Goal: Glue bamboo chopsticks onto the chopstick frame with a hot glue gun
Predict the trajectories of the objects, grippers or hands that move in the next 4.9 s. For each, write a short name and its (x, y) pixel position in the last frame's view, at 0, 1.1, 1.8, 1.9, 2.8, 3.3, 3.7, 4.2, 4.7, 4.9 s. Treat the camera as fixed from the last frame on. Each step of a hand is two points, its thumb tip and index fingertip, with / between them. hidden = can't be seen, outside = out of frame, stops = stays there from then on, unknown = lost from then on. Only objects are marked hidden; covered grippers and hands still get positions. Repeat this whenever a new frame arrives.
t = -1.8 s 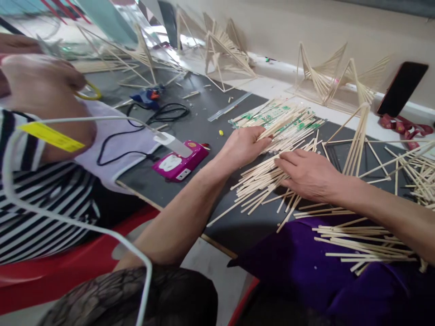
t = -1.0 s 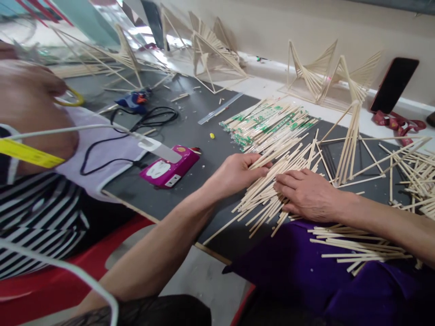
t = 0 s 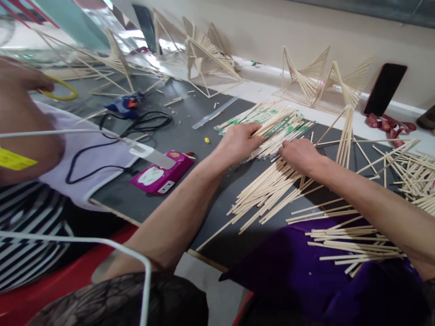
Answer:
short bamboo chopstick: hidden (298, 152) (399, 159) (406, 157) (361, 144) (351, 145) (349, 146) (345, 145) stops
left hand: (262, 139)/(259, 144) (259, 167)/(262, 159) (386, 203)/(370, 209) (400, 205)/(384, 206) (367, 177)/(360, 182) (356, 176)/(352, 181) (349, 180)/(351, 181) stops
right hand: (286, 152)/(285, 157) (300, 147)/(293, 134) (414, 123)/(415, 117) (420, 118)/(422, 113) (358, 114)/(359, 116) (354, 114)/(346, 119) (353, 115)/(345, 120) (348, 115)/(339, 120) stops

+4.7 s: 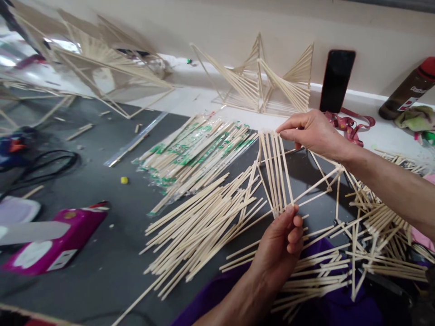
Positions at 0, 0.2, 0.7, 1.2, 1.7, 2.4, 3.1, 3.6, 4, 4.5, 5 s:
right hand: (282, 135)/(275, 139) (282, 135)/(276, 139) (282, 135)/(277, 139) (284, 129)/(287, 133) (284, 135)/(289, 139) (285, 138)/(286, 142) (282, 151)/(285, 153) (279, 157)/(285, 159) (281, 156)/(286, 159) (281, 154)/(287, 157) (278, 155)/(290, 157)

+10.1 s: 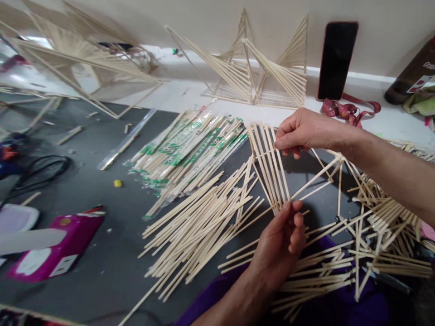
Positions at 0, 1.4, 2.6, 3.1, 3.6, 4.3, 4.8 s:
short bamboo chopstick: (281, 165) outside (343, 287) (335, 283) (355, 261) (329, 248) (327, 245)
pink hot glue gun: hidden hidden outside hidden outside (434, 181) (425, 187)
left hand: (289, 205)/(299, 206) (363, 320)/(349, 304) (363, 286)/(345, 266) (353, 276)/(337, 261) (373, 260)/(353, 247) (343, 241)/(331, 233) (336, 238)/(331, 231)
right hand: (276, 150)/(285, 153) (393, 324)/outside outside outside outside outside/(434, 205) outside/(422, 215)

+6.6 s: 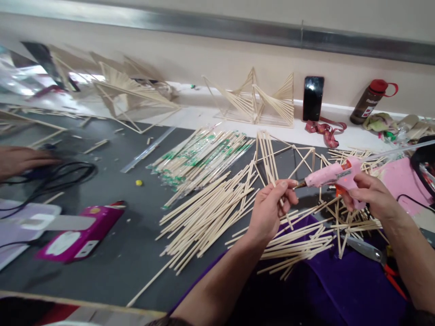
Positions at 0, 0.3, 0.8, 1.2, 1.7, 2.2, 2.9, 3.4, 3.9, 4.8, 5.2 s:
short bamboo chopstick: (283, 205) (283, 206) (290, 208) (294, 208) (296, 213) (321, 200) (307, 213) (305, 206) (306, 202) (301, 198) (301, 199)
pink hot glue gun: (341, 175) (338, 179) (370, 159) (363, 159) (367, 157) (372, 155) (366, 160) (366, 161) (359, 164) (356, 169) (355, 168)
left hand: (290, 180)/(296, 185) (299, 189)/(295, 195) (307, 198)/(308, 203) (310, 198)/(314, 203) (311, 197)/(297, 219) (344, 203)/(340, 193) (327, 207)/(325, 213) (316, 204)/(321, 202) (316, 201)/(322, 200) (308, 196)/(300, 200) (310, 197)/(301, 201)
right hand: (345, 193)/(341, 189) (344, 196)/(339, 191) (371, 182)/(372, 182) (365, 180)/(368, 182) (367, 178)/(367, 176) (372, 178)/(375, 179) (367, 183)/(366, 181) (366, 179)/(361, 181) (357, 183)/(345, 177) (357, 185)/(347, 187) (354, 186)/(348, 190)

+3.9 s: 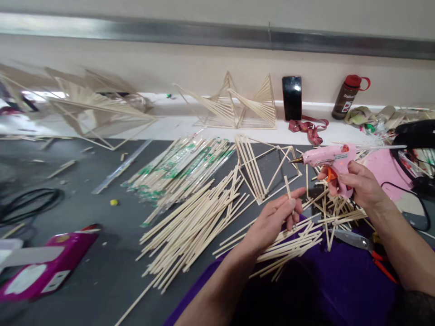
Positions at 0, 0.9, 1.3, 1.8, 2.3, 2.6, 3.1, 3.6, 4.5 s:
left hand: (298, 199)/(306, 197) (290, 195)/(283, 201) (292, 196)/(285, 201) (293, 196)/(286, 202) stops
right hand: (335, 177)/(325, 173) (334, 179)/(326, 182) (332, 180)/(329, 184) (331, 180)/(329, 188) (329, 180)/(329, 189) (329, 179)/(330, 187) (329, 180)/(329, 189) (329, 179)/(330, 191) (328, 179)/(328, 187)

